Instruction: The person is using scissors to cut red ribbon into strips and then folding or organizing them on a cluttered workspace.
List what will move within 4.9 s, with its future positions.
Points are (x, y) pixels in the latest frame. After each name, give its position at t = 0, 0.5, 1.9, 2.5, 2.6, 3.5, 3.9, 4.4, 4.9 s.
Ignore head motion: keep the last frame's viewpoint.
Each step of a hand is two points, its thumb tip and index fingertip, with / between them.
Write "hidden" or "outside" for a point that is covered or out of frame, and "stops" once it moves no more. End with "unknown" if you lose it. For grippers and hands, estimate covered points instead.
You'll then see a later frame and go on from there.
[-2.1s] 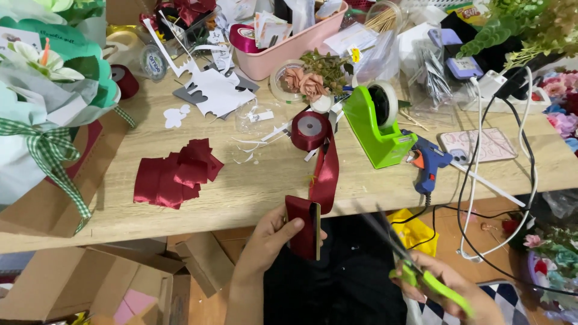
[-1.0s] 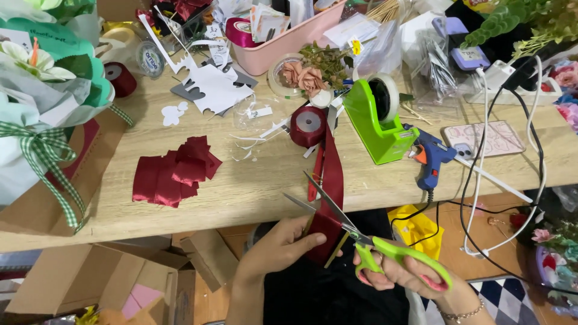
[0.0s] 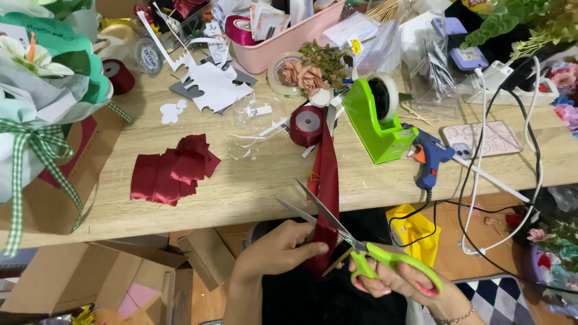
green-handled scissors: (358, 246) (358, 249) (360, 164) stops
gold plastic card: (325, 251) (332, 256) (335, 234) (335, 223) (338, 221) (338, 219) (322, 212) (330, 229) (337, 232)
long red ribbon trailing from its spool: (328, 181) (332, 184) (352, 170) (332, 166) (332, 166) (331, 167) (349, 175) (344, 183) (346, 181)
short red ribbon piece: hidden hidden (318, 231) (290, 190) (262, 164) (184, 143) stops
left hand: (328, 245)/(315, 254) (333, 252)/(321, 256) (321, 225)/(324, 199) (289, 188)/(299, 189) (265, 171)/(269, 163) (272, 177)/(274, 166) (321, 201)/(324, 204) (322, 201)/(336, 195) (337, 222)/(346, 210)
right hand: (390, 261)/(353, 269) (381, 262)/(355, 263) (373, 202)/(356, 200) (337, 233)/(348, 244) (339, 231)/(355, 245) (340, 229)/(333, 227) (356, 221)/(348, 213) (339, 229)/(329, 197) (353, 216)/(346, 194)

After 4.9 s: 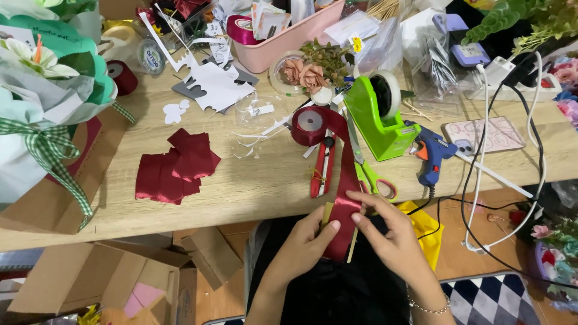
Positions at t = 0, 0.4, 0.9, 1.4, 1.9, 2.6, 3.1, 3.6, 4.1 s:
green-handled scissors: (361, 163) (361, 163) (361, 163) (361, 163) (359, 165) (365, 167) (419, 227) (394, 216) (381, 210)
gold plastic card: (340, 232) (341, 230) (342, 225) (345, 219) (333, 199) (324, 188) (321, 190) (331, 203) (331, 204)
long red ribbon trailing from its spool: (348, 181) (340, 176) (336, 174) (335, 170) (326, 156) (329, 145) (337, 144) (334, 153) (331, 154)
left hand: (339, 222)/(348, 209) (342, 225)/(349, 218) (343, 221)/(343, 216) (351, 215)/(354, 203) (336, 190)/(340, 169) (327, 177)/(331, 162) (320, 182)/(327, 160) (332, 197)/(343, 177) (335, 196)/(341, 195)
right hand: (354, 216)/(348, 193) (356, 214)/(345, 200) (359, 214)/(348, 205) (364, 208)/(353, 202) (369, 195)/(375, 180) (368, 190)/(379, 177) (473, 254)/(412, 238) (442, 241)/(392, 228) (428, 239)/(370, 229)

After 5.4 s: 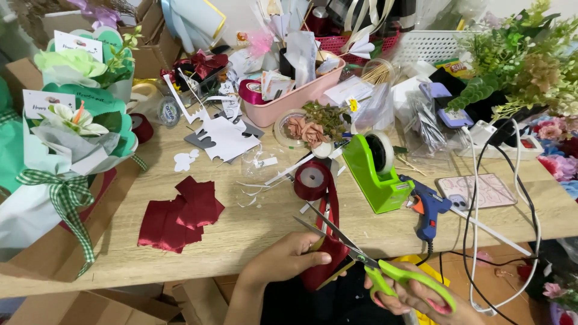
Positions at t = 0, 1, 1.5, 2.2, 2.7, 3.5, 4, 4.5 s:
green-handled scissors: (370, 263) (362, 265) (373, 227) (362, 219) stops
gold plastic card: (328, 264) (335, 271) (320, 257) (327, 264) (332, 258) (345, 258) (346, 262) (349, 262)
long red ribbon trailing from its spool: (331, 206) (338, 215) (335, 214) (338, 215) (337, 217) (349, 211) stops
short red ribbon piece: hidden hidden (320, 259) (324, 266) (326, 263) (245, 218) (211, 193) (221, 190)
left hand: (331, 256)/(320, 259) (341, 266)/(318, 263) (320, 251)/(329, 239) (321, 254)/(336, 244) (316, 249)/(324, 235) (242, 216)/(239, 197) (226, 196)/(203, 174) (262, 217)/(240, 203)
right hand: (410, 280)/(402, 301) (395, 285)/(351, 287) (374, 249)/(378, 229) (353, 252)/(347, 223) (339, 257)/(327, 246) (359, 249)/(352, 245) (358, 251)/(351, 236) (362, 252)/(360, 255)

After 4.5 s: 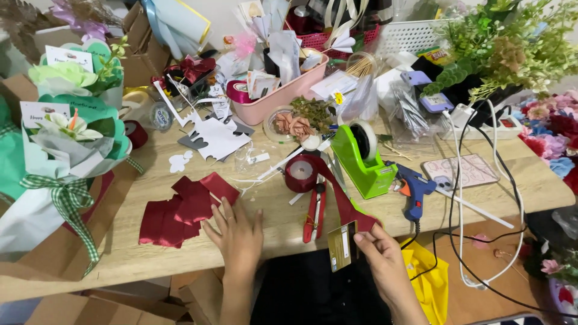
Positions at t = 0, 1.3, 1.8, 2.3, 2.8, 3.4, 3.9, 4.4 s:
gold plastic card: (343, 246) (357, 261) (373, 251) (361, 270) (367, 259) (358, 250) (351, 247) (349, 247)
long red ribbon trailing from its spool: (343, 200) (315, 222) (354, 215) (343, 223) (334, 222) (336, 214) (334, 213) (329, 207)
left hand: (259, 210)/(237, 199) (330, 270)/(341, 266) (348, 226)/(359, 244) (365, 241)/(371, 229) (348, 229)/(355, 237) (354, 237)/(343, 218) (344, 230)/(312, 196) (349, 235)/(353, 228)
right hand: (355, 235)/(354, 238) (367, 247)/(361, 236) (389, 244)/(384, 233) (375, 265)/(363, 258) (381, 250)/(376, 228) (369, 244)/(368, 228) (363, 251)/(360, 225) (364, 255)/(362, 240)

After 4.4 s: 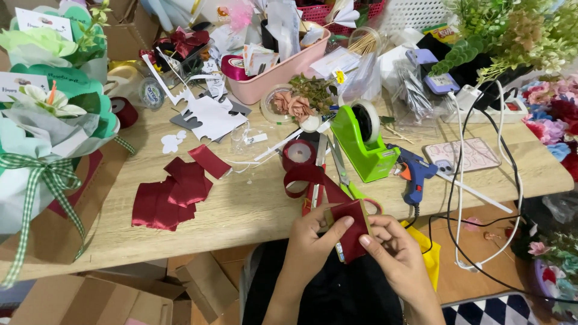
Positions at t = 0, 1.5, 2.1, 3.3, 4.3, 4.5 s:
green-handled scissors: (346, 182) (389, 225) (399, 284) (373, 261) (368, 265) (373, 269)
gold plastic card: (350, 231) (296, 236) (294, 236) (332, 249) (337, 265) (340, 265)
long red ribbon trailing from its spool: (329, 190) (318, 196) (314, 196) (328, 204) (335, 211) (336, 212)
left hand: (350, 219)/(354, 212) (294, 237)/(312, 216) (292, 239)/(308, 227) (334, 250)/(346, 262) (338, 266)/(325, 267) (338, 268)/(317, 266)
right hand: (364, 238)/(362, 223) (392, 270)/(372, 237) (449, 300)/(392, 305) (399, 274)/(370, 287) (424, 295)/(359, 291) (422, 297)/(366, 285)

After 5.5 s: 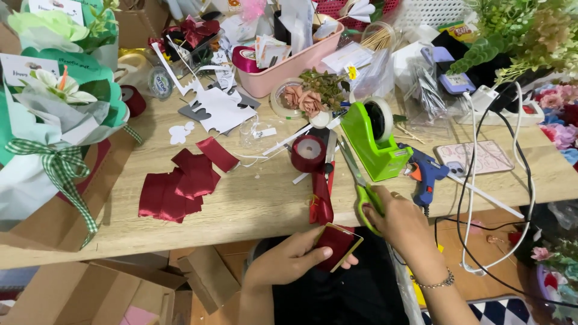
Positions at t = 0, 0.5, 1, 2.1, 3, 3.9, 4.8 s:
gold plastic card: (338, 247) (343, 248) (348, 234) (350, 237) (358, 253) (359, 252) (328, 243)
long red ribbon trailing from its spool: (322, 197) (322, 197) (322, 197) (356, 201) (341, 204) (348, 204) (327, 199)
short red ribbon piece: (335, 247) (339, 249) (291, 206) (198, 172) stops
left hand: (333, 247)/(353, 242) (339, 249)/(357, 240) (289, 212)/(291, 206) (331, 216)/(339, 230) (353, 255)/(349, 256) (354, 251)/(343, 257) (323, 239)/(330, 227)
right hand: (366, 208)/(374, 190) (358, 247)/(349, 242) (372, 234)/(373, 227) (379, 254)/(369, 248) (371, 235)/(362, 218) (376, 233)/(361, 232) (369, 217)/(378, 193)

